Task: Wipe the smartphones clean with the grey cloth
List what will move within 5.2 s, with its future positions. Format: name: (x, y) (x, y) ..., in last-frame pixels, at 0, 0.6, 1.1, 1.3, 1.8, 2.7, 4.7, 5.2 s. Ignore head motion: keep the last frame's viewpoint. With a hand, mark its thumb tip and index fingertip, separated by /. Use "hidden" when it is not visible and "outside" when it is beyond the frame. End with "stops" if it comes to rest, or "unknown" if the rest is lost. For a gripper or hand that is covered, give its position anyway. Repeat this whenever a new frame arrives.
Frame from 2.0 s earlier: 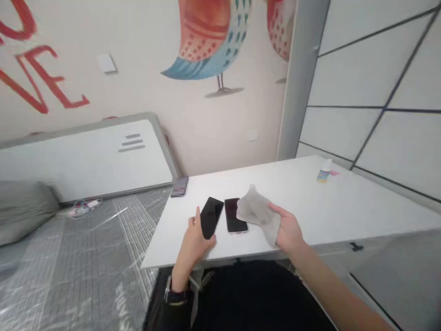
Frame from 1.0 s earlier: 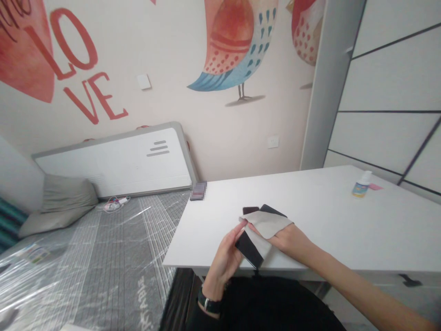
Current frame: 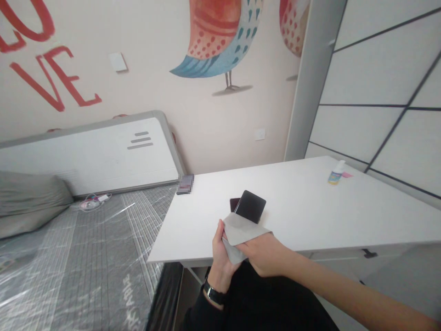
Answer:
white-backed smartphone with black screen: (245, 222) (243, 222) (245, 220) (246, 221) (245, 219) (248, 222) (273, 213) (259, 214)
grey cloth: (240, 234) (238, 240) (239, 222) (239, 231) (240, 220) (245, 225) hidden (281, 220)
left hand: (225, 218)/(234, 220) (220, 216)/(234, 225) (217, 214)/(233, 210) (221, 215)/(235, 210) (219, 215)/(234, 209) (226, 215)/(245, 208) (296, 252)/(287, 212) (289, 244)/(273, 205)
right hand: (248, 256)/(224, 240) (243, 256)/(222, 235) (234, 234)/(226, 209) (235, 237)/(225, 213) (232, 237)/(224, 210) (240, 223)/(236, 199) unknown

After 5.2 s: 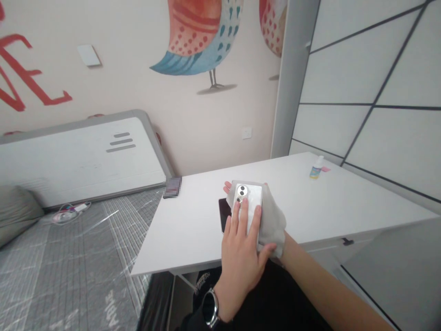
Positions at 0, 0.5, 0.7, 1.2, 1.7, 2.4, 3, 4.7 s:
white-backed smartphone with black screen: (246, 214) (243, 220) (242, 220) (241, 218) (238, 223) (248, 240) (246, 237) (254, 219)
grey cloth: (267, 219) (258, 212) (255, 210) (242, 212) (237, 219) (241, 213) (241, 214) (260, 242)
left hand: (275, 242)/(259, 204) (247, 217)/(224, 194) (249, 223)/(237, 200) (222, 208)/(239, 194) (216, 209)/(236, 193) (221, 213)/(244, 200) (219, 212)/(241, 199) (247, 211)/(250, 196)
right hand: (235, 230)/(244, 202) (248, 188)/(229, 190) (246, 189)/(233, 187) (231, 212)/(234, 184) (232, 215)/(234, 188) (225, 202)/(227, 178) (221, 206)/(223, 179) (251, 221)/(253, 196)

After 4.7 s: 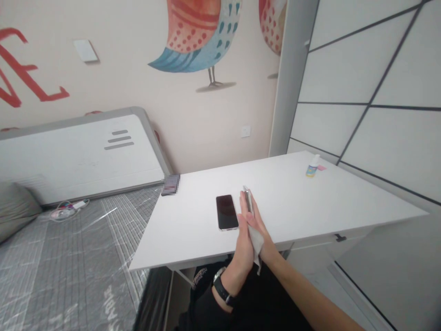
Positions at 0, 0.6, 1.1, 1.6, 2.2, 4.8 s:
white-backed smartphone with black screen: (249, 215) (256, 220) (255, 225) (258, 226) (255, 223) (258, 219)
grey cloth: (255, 237) (268, 232) (278, 229) (282, 222) (280, 220) (264, 212)
left hand: (243, 208)/(247, 193) (265, 226)/(233, 193) (264, 233)/(239, 208) (267, 237)/(249, 214) (264, 232)/(247, 211) (271, 249)/(263, 203)

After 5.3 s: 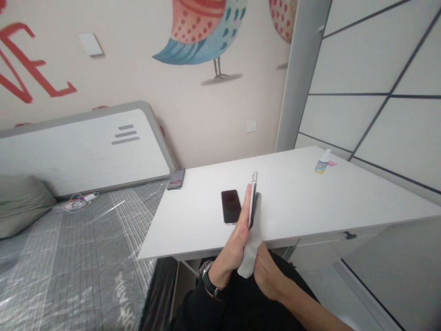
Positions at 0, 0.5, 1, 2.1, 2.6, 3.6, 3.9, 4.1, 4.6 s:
white-backed smartphone with black screen: (254, 202) (250, 209) (255, 228) (233, 209) (231, 209) (245, 221) (250, 220) stops
grey cloth: (266, 214) (261, 223) (259, 204) (231, 226) (227, 210) (247, 201) (247, 215) (253, 219) (254, 211)
left hand: (244, 221)/(249, 191) (232, 222)/(250, 197) (243, 233)/(264, 213) (212, 207)/(243, 201) (212, 207)/(233, 199) (228, 209)/(242, 199) (233, 211)/(250, 204) (236, 211)/(255, 205) (234, 211)/(251, 205)

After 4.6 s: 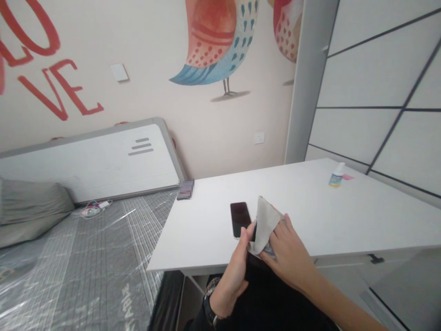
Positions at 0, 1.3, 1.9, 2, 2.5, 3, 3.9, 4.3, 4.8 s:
white-backed smartphone with black screen: (265, 235) (259, 234) (254, 229) (254, 227) (237, 225) (234, 223) (238, 235) (220, 241) (225, 240)
grey cloth: (265, 225) (257, 235) (263, 236) (265, 234) (263, 265) (267, 259) (275, 273) (265, 263) (266, 265)
left hand: (245, 224)/(262, 219) (243, 218)/(258, 218) (245, 221)/(247, 208) (246, 222)/(246, 209) (235, 216)/(232, 207) (235, 218)/(221, 206) (241, 230)/(229, 211) (223, 235)/(201, 219) (228, 234)/(199, 215)
right hand: (252, 252)/(253, 226) (252, 255)/(245, 231) (255, 254)/(257, 225) (256, 254)/(256, 225) (260, 253)/(251, 253) (264, 243)/(254, 239) (262, 253)/(252, 248) (265, 244)/(250, 244) (260, 247)/(248, 247)

